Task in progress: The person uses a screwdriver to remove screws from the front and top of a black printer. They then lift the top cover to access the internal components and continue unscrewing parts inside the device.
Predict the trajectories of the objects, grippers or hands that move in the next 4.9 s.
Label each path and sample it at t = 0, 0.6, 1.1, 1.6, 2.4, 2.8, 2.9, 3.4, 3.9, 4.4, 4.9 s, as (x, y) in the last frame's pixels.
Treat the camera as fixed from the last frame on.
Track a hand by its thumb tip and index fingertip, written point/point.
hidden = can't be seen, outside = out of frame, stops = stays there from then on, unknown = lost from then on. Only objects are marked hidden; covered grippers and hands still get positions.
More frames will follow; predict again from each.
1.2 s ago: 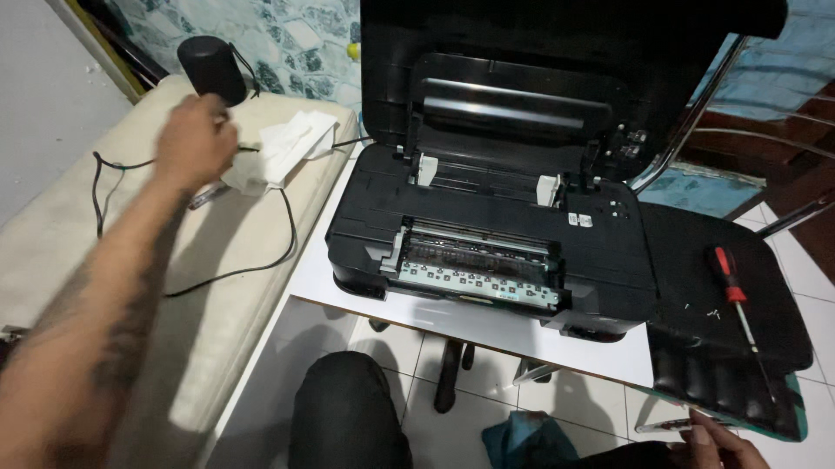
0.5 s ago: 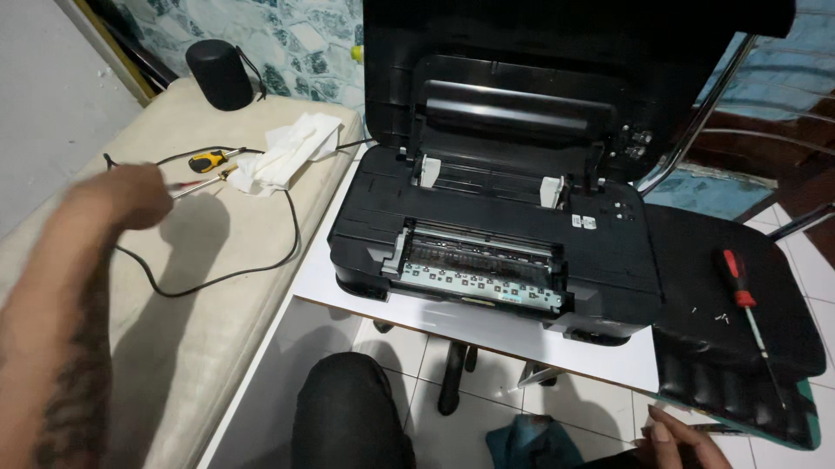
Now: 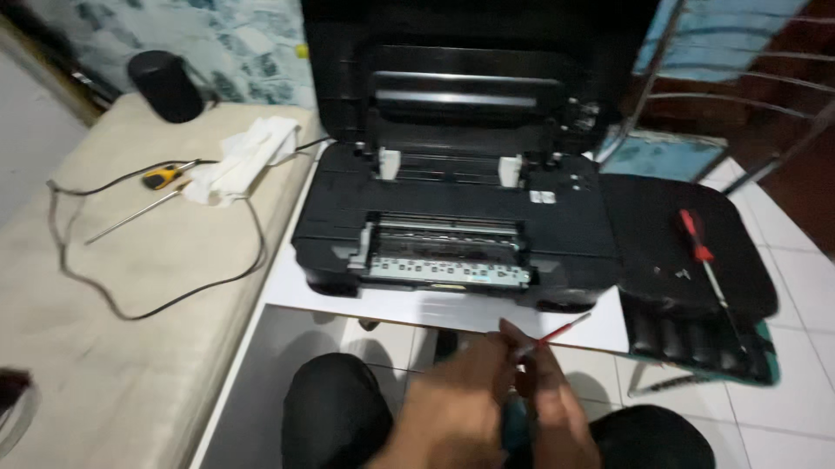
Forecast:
small red screwdriver: (545, 339) (572, 353) (564, 342) (560, 343) (565, 341) (561, 339) (561, 339) (403, 371) (345, 335) (331, 358) (373, 365)
left hand: (496, 378)/(499, 360) (382, 269)/(290, 217) (375, 262)/(285, 213) (376, 262)/(297, 213) (364, 252)/(292, 204) (359, 255)/(293, 202) (359, 254)/(291, 201) (292, 227)/(292, 207) (316, 253)/(298, 211) (364, 277)/(301, 214) (361, 278)/(279, 223)
right hand: (556, 368)/(516, 333) (576, 366)/(566, 372) (559, 358)/(565, 354) (555, 357)/(559, 356) (558, 354)/(566, 350) (555, 352)/(564, 343) (554, 352)/(564, 342) (410, 386)/(407, 377) (345, 349)/(347, 342) (333, 346)/(336, 338) (384, 378)/(382, 386)

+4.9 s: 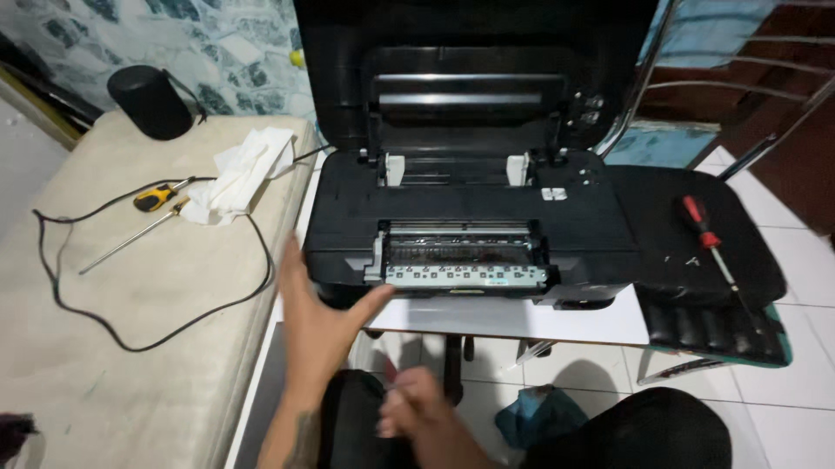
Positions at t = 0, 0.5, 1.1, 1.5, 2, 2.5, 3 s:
small red screwdriver: (391, 374) outside (597, 307) (586, 273) (549, 53) (564, 185) (595, 133)
left hand: (378, 287)/(290, 236) (459, 316)/(465, 308) (449, 298)/(481, 309) (471, 270)/(488, 275) (471, 268)/(482, 280) (472, 265)/(472, 267) (470, 267)/(465, 280)
right hand: (404, 387)/(401, 394) (603, 1)/outside (591, 297)/(594, 237) (581, 269)/(575, 240) (543, 81)/(554, 50) (552, 198)/(547, 182) (567, 133)/(571, 138)

